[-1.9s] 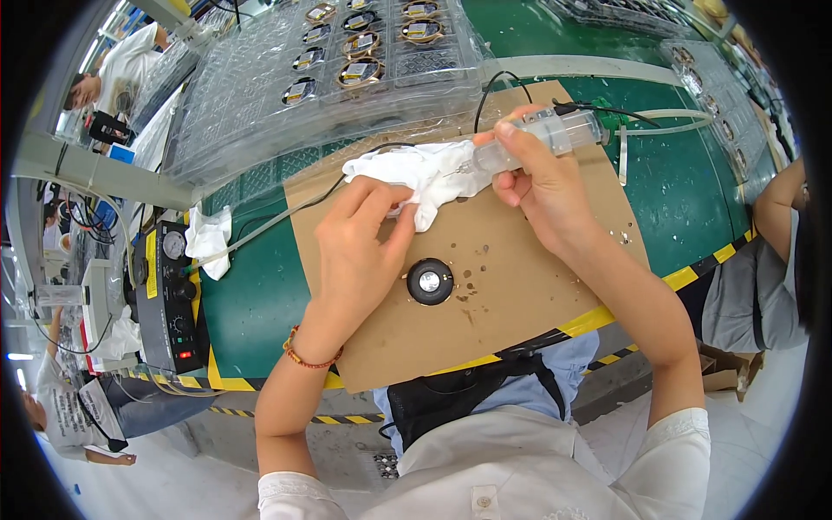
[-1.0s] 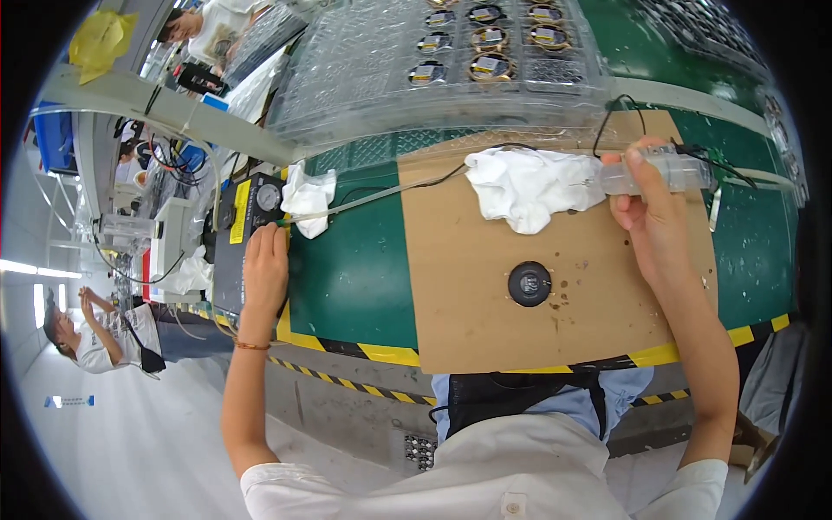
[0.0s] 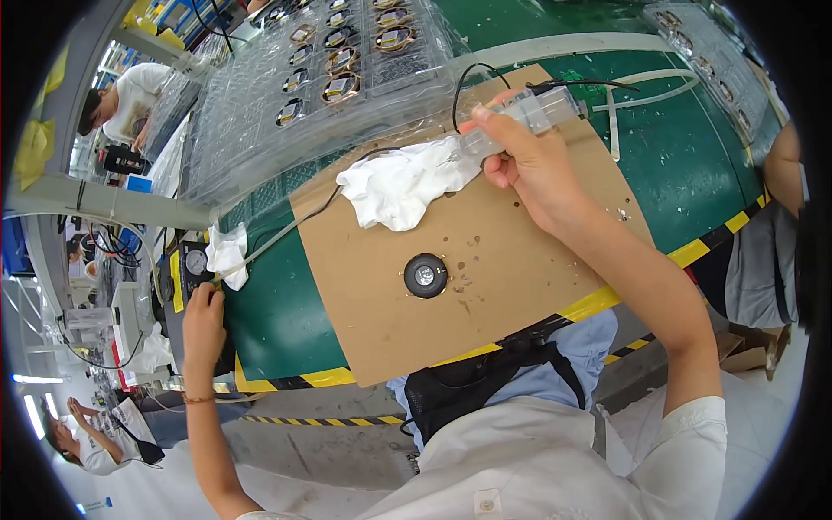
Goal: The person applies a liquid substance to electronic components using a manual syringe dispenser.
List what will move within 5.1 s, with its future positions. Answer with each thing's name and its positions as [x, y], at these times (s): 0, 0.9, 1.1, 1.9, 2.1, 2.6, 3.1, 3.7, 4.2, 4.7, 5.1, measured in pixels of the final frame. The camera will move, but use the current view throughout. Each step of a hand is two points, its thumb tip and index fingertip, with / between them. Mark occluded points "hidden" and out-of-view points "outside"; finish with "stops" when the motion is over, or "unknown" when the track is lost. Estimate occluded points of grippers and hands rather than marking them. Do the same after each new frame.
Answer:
left hand: [217, 317]/[223, 299] [233, 294]/[230, 298] [224, 276]/[225, 291] [235, 278]/[231, 295] [238, 281]/[228, 298] [239, 279]/[231, 295] [219, 303]/[214, 293] [211, 315]/[215, 307] [222, 304]/[225, 295] [222, 314]/[224, 300] [208, 311]/[205, 292]
right hand: [477, 113]/[486, 108] [486, 101]/[502, 98] [486, 99]/[500, 99] [484, 104]/[489, 104] [484, 103]/[488, 104] [481, 106]/[489, 104] [481, 109]/[492, 105] [480, 104]/[490, 101] [493, 96]/[501, 101] [493, 99]/[504, 102] [478, 106]/[488, 106]

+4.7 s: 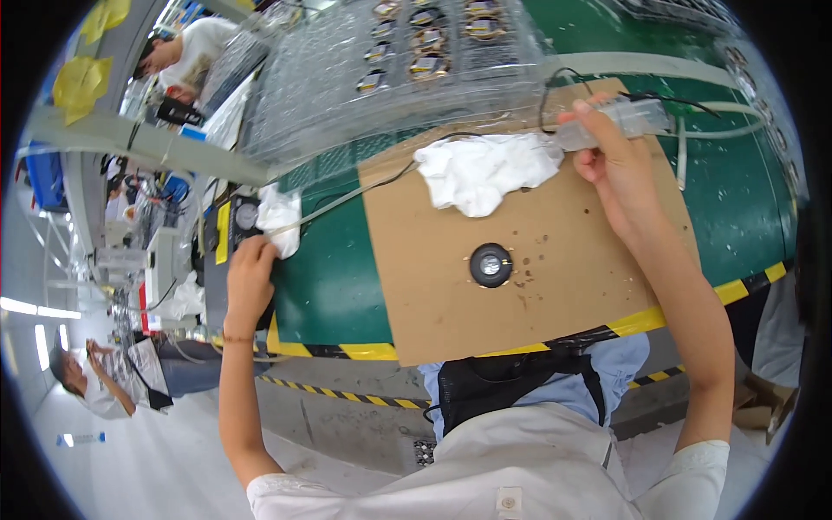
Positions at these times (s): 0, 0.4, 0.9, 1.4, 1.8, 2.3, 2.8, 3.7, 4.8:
left hand: [263, 271]/[269, 258] [249, 266]/[250, 248] [250, 264]/[253, 258] [250, 269]/[256, 256] [255, 263]/[252, 252] [249, 266]/[258, 259] [256, 274]/[265, 262] [471, 293]/[450, 245] [488, 273]/[450, 255]
right hand: [580, 104]/[587, 109] [568, 108]/[573, 110] [569, 108]/[574, 117] [568, 110]/[574, 118] [567, 109]/[572, 121] [567, 107]/[574, 108] [564, 108]/[573, 118] [572, 105]/[582, 105] [568, 109]/[578, 106]

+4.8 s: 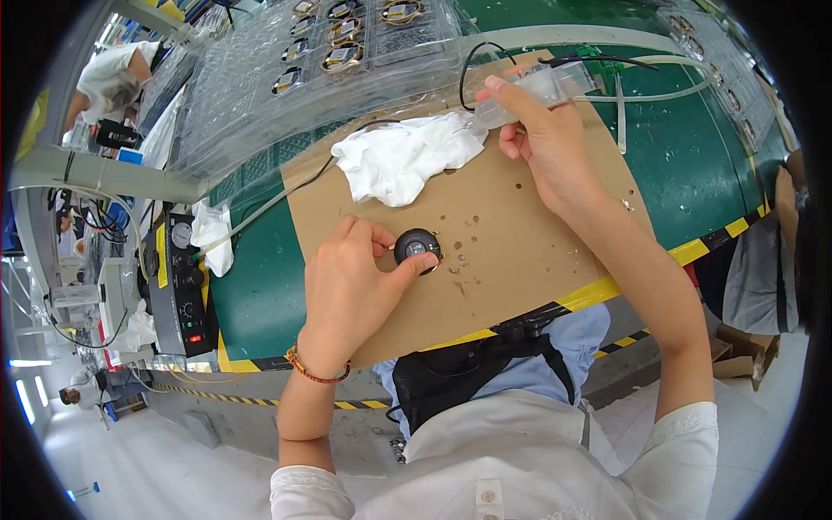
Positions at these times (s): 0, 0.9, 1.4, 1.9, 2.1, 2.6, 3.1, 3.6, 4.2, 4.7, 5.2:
clear syringe dispenser: [533, 95] [532, 97] [532, 100] [531, 100] [527, 99] [511, 108] [519, 128] [511, 156] [523, 140] [504, 166] [510, 159]
round black and gold watch case: [417, 251] [412, 258] [407, 266] [418, 267] [421, 268] [441, 262] [412, 237] [403, 234] [402, 228] stops
left hand: [425, 263]/[384, 248] [423, 267]/[379, 270] [417, 279]/[377, 282] [425, 280]/[385, 272] [429, 281]/[394, 270] [438, 282]/[445, 256] [427, 260]/[421, 220] [421, 249]/[416, 204] [418, 243]/[403, 215] [417, 245]/[421, 218] [418, 245]/[395, 207]
right hand: [494, 83]/[506, 81] [492, 90]/[500, 90] [491, 91]/[499, 92] [492, 92]/[499, 91] [485, 95]/[493, 92] [462, 118]/[477, 99] [485, 121]/[489, 98] [491, 155]/[487, 123] [499, 132]/[503, 99] [490, 177]/[484, 128] [499, 170]/[491, 126]

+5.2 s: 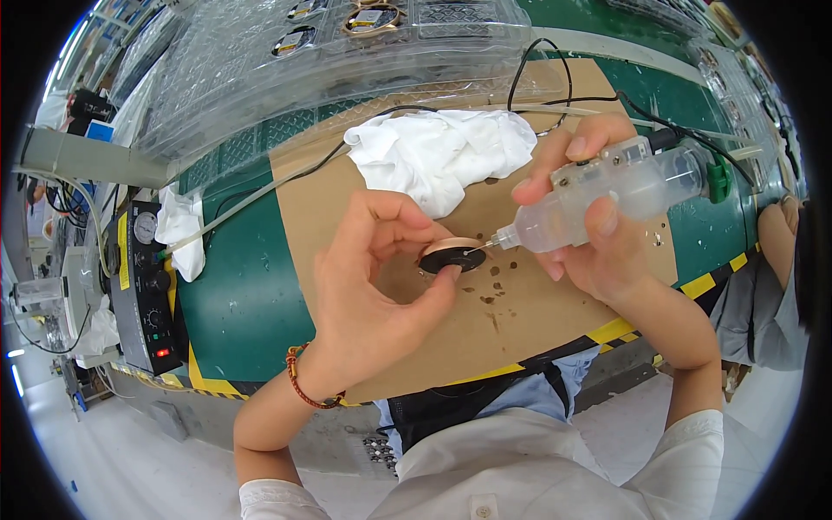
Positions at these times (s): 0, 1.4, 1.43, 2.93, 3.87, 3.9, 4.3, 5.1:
clear syringe dispenser: [608, 195] [592, 209] [591, 209] [602, 211] [600, 211] [600, 211] [613, 197] hidden
round black and gold watch case: [451, 256] [449, 258] [449, 257] [447, 253] [449, 253] [449, 253] [442, 247] [733, 194]
left hand: [450, 268]/[429, 220] [451, 270]/[442, 226] [451, 270]/[443, 227] [443, 265]/[443, 218] [445, 270]/[439, 210] [445, 269]/[439, 212] [439, 263]/[432, 212] [733, 195]/[727, 170]
right hand: [609, 212]/[576, 144] [555, 241]/[551, 158] [556, 240]/[551, 158] [556, 239]/[564, 147] [557, 247]/[566, 147] [558, 247]/[566, 147] [578, 221]/[579, 131] [500, 211]/[499, 174]

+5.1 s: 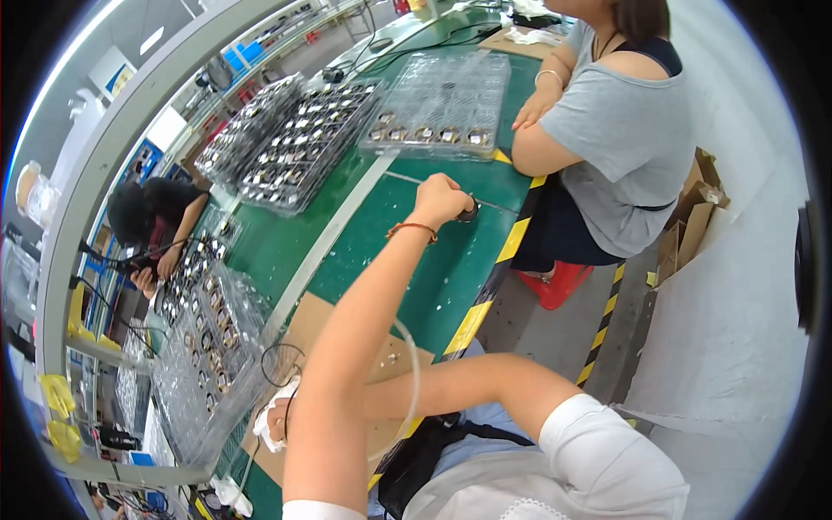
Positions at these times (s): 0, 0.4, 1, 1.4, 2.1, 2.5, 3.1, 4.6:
left hand: [473, 203]/[459, 189] [447, 169]/[417, 139] outside outside outside/[236, 506] outside/[238, 513] stops
right hand: [311, 420]/[285, 418] [303, 441]/[273, 436] [288, 396]/[285, 371] [284, 386]/[285, 362] [290, 380]/[290, 356] [288, 385]/[289, 360] stops

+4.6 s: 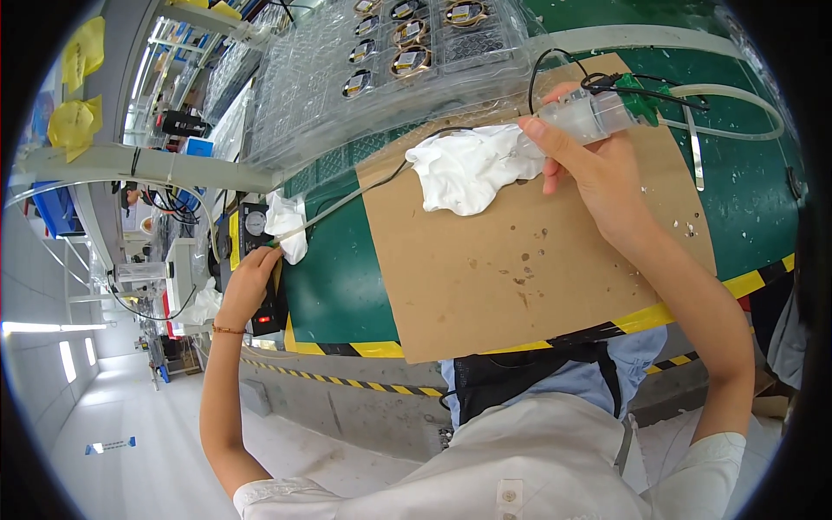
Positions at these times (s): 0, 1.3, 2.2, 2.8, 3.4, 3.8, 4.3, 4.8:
right hand: [531, 126]/[544, 109] [535, 123]/[546, 105] [543, 120]/[550, 103] [536, 126]/[548, 108] [539, 125]/[549, 107] [542, 123]/[551, 108] [545, 119]/[554, 104] [546, 117]/[555, 106]

